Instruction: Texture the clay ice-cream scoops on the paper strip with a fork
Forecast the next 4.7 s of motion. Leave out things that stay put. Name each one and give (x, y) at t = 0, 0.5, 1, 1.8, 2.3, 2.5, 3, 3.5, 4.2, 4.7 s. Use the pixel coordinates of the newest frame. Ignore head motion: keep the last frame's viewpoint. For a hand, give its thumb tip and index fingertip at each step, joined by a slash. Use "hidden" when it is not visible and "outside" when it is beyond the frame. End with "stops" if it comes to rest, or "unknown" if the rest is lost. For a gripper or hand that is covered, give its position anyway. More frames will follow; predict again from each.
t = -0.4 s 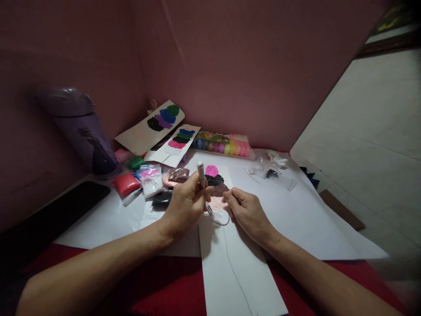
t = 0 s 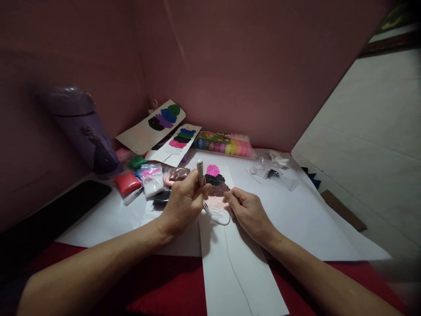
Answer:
metal fork: (201, 183) (199, 183) (208, 189) (206, 186) (204, 186) (209, 191) stops
left hand: (209, 186)/(204, 189) (210, 185)/(204, 188) (218, 190)/(212, 191) (212, 189)/(208, 192) (211, 190)/(207, 192) (220, 195)/(212, 196) (219, 195)/(213, 198) (214, 192)/(210, 196) stops

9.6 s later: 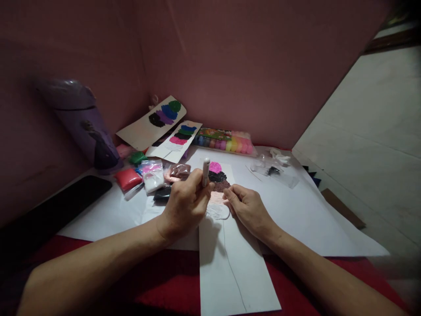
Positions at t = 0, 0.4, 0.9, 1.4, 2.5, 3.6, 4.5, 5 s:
metal fork: (205, 183) (206, 184) (201, 180) (247, 180) (244, 190) (248, 187) (250, 185) (255, 182)
left hand: (211, 186)/(206, 192) (212, 187)/(210, 192) (210, 182)/(211, 186) (230, 205)/(229, 205) (232, 266)/(230, 256) (231, 261)/(231, 257) stops
right hand: (224, 189)/(228, 203) (224, 189)/(227, 203) (231, 185)/(228, 196) (231, 192)/(229, 199) (235, 202)/(233, 201) (231, 196)/(229, 195) (243, 196)/(237, 198) (242, 192)/(238, 193)

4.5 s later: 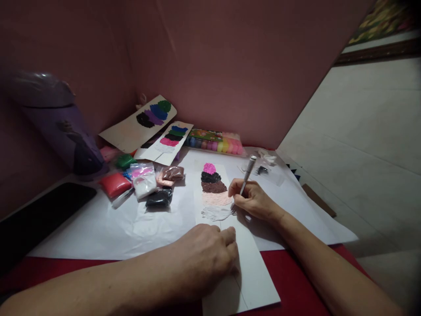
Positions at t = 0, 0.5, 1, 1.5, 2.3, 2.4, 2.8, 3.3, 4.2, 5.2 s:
metal fork: (243, 185) (249, 182) (240, 187) (243, 185) (245, 187) (245, 187) (241, 188) (239, 187) (251, 179) (243, 183)
right hand: (237, 197)/(232, 199) (236, 193)/(233, 194) (225, 195)/(222, 196) (232, 196)/(226, 198) (233, 194)/(228, 195) (229, 194)/(225, 196) (226, 197)/(220, 198) (228, 196)/(223, 197) (238, 189)/(234, 191) (235, 194)/(228, 197)

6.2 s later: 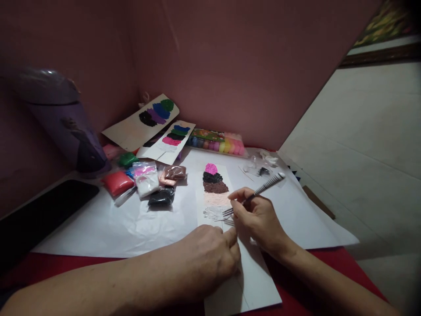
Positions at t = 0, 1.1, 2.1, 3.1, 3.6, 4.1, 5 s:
metal fork: (253, 195) (258, 199) (253, 200) (253, 193) (248, 192) (253, 190) (249, 186)
left hand: (226, 260)/(228, 256) (228, 264)/(229, 257) (279, 308)/(251, 256) (269, 292)/(254, 247) (261, 287)/(254, 248) (265, 282)/(252, 245) (253, 290)/(252, 246)
right hand: (232, 200)/(230, 200) (242, 205)/(237, 207) (233, 202)/(229, 202) (240, 199)/(234, 201) (234, 199)/(228, 201) (240, 196)/(234, 196) (235, 192)/(231, 194)

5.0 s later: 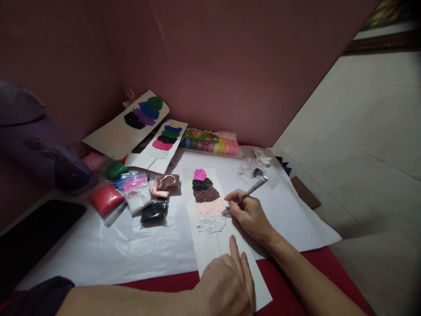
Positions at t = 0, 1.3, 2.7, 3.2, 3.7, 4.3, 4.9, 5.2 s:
metal fork: (244, 196) (244, 206) (249, 206) (246, 211) (249, 207) (248, 208) (251, 206) (247, 205)
left hand: (248, 297)/(247, 255) (254, 298)/(249, 257) (258, 296)/(250, 256) (266, 312)/(247, 257) (262, 307)/(249, 254) (261, 308)/(249, 255) (262, 307)/(248, 254) (256, 298)/(249, 255)
right hand: (230, 202)/(226, 203) (231, 212)/(224, 214) (237, 213)/(231, 216) (230, 219)/(225, 221) (235, 214)/(230, 216) (233, 214)/(228, 216) (234, 211)/(230, 212) (233, 211)/(228, 212)

